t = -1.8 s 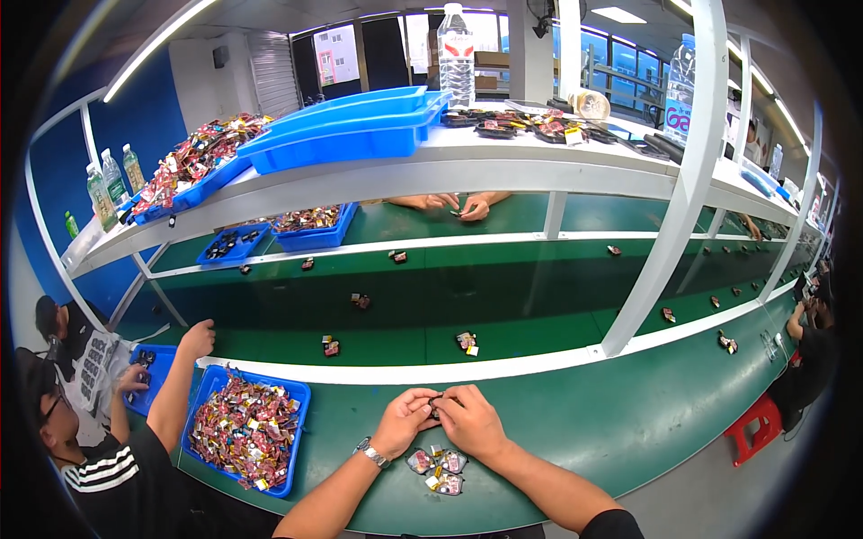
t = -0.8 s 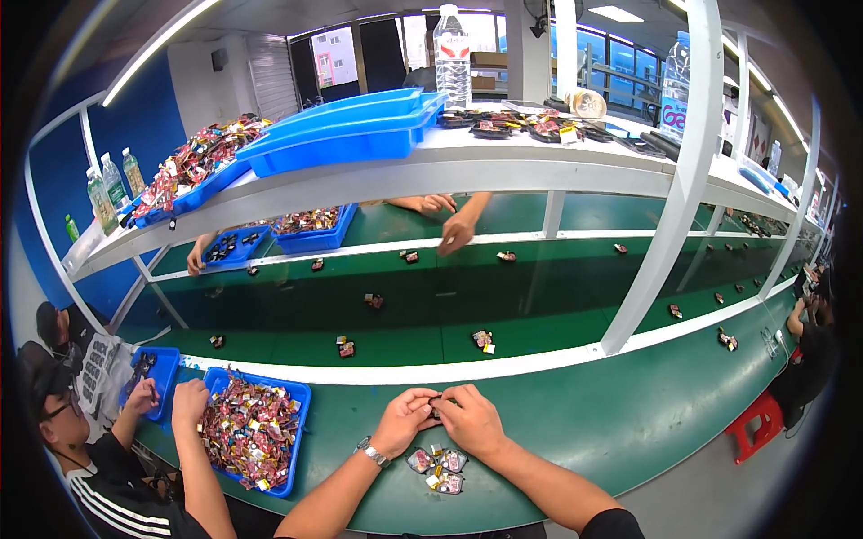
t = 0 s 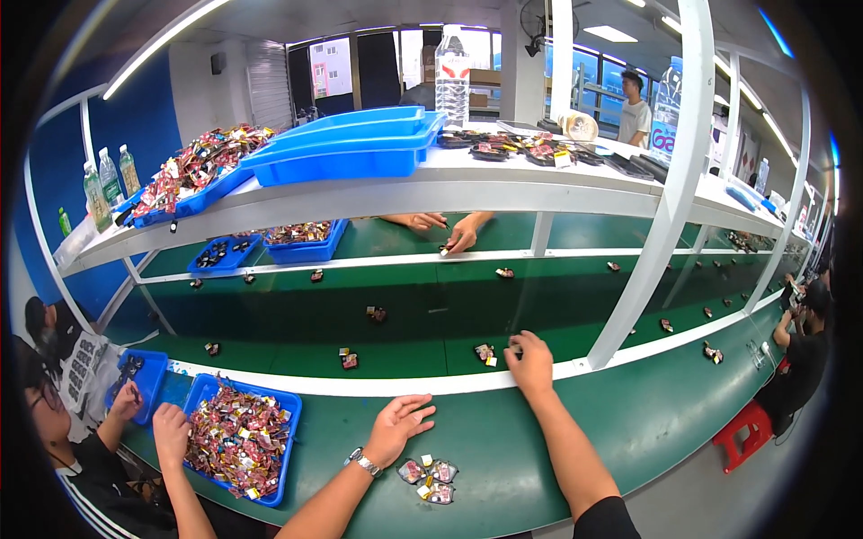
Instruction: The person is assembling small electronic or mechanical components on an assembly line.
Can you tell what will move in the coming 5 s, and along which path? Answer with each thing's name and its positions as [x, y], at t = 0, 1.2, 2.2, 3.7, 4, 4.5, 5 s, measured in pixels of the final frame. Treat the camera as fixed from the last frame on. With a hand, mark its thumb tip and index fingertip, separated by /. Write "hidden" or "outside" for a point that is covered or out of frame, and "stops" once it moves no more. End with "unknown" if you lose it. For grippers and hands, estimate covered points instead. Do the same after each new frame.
small black module with red circuit board: [515, 350] [582, 337] stops
small black module with red circuit board: [484, 353] [417, 421] [425, 412] [433, 411] [440, 411] [433, 411] [422, 413]
left hand: [418, 414]/[421, 398] [418, 420]/[432, 416] [419, 426]/[426, 408] [413, 418]/[419, 409] stops
right hand: [510, 351]/[515, 338] [433, 440]/[424, 410] [432, 426]/[429, 419] [421, 431]/[417, 419] [425, 428]/[424, 416] stops

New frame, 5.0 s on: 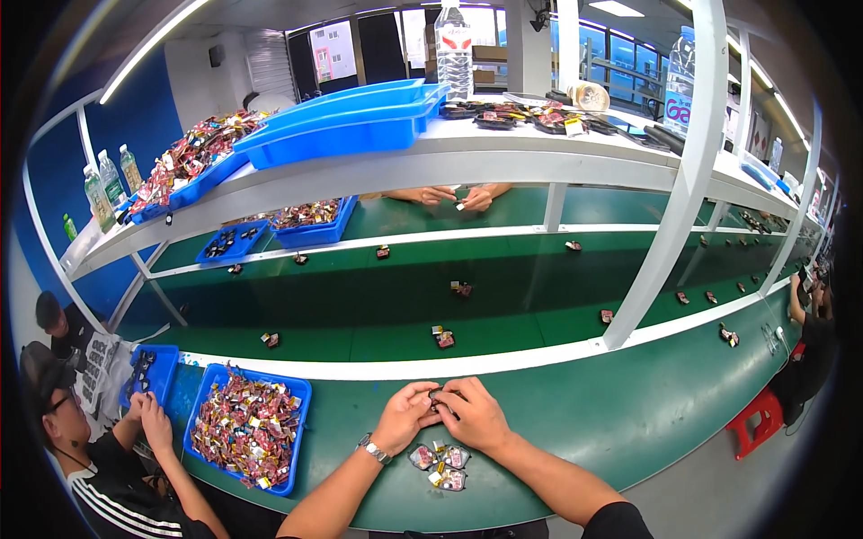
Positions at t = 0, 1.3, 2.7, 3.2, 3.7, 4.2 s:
small black module with red circuit board: [436, 400] [441, 394] [527, 326] stops
small black module with red circuit board: [444, 338] [444, 338] [434, 406] [426, 400] [410, 394] [424, 397]
small black module with red circuit board: [461, 288] [461, 288] [461, 288] [504, 281] [472, 325] [469, 431]
right hand: [443, 407]/[439, 397] [441, 405]/[440, 395] [449, 419]/[444, 384] [500, 301]/[509, 280] [485, 338]/[479, 315] [449, 405]/[439, 390]

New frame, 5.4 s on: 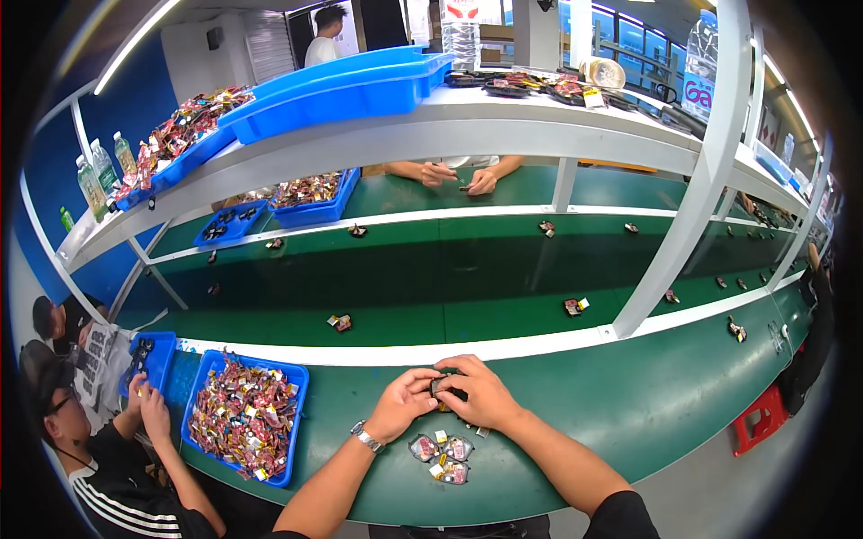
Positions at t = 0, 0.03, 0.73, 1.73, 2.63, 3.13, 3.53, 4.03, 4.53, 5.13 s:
right hand: [443, 396]/[443, 391] [443, 396]/[443, 391] [437, 399]/[435, 390] [436, 396]/[432, 386] [434, 395]/[427, 384] [439, 391]/[437, 383] [439, 392]/[436, 383] [441, 392]/[439, 383] [438, 390]/[437, 382] [441, 387]/[440, 375]

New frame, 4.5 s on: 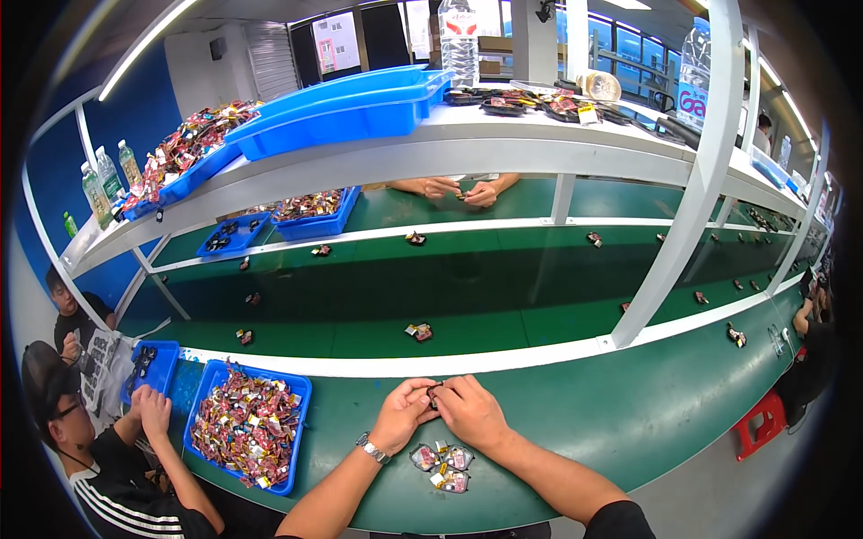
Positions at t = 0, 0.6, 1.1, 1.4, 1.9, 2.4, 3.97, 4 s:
small black module with red circuit board: [433, 396] [446, 399] [477, 356] [510, 343] [564, 319] stops
small black module with red circuit board: [421, 331] [421, 331] [421, 331] [421, 331] [420, 360] [427, 418] [435, 407] [436, 407]
left hand: [428, 396]/[433, 384] [431, 398]/[433, 389] [415, 384]/[418, 372] [413, 386]/[418, 379] [406, 381]/[415, 381] [426, 392]/[440, 383] [434, 406]/[442, 388] [434, 407]/[442, 388]
right hand: [439, 401]/[438, 392] [441, 397]/[441, 386] [482, 344]/[481, 339] [503, 311]/[512, 299] [447, 361]/[456, 332] [441, 413]/[440, 383] [444, 407]/[441, 400] [444, 406]/[441, 400]

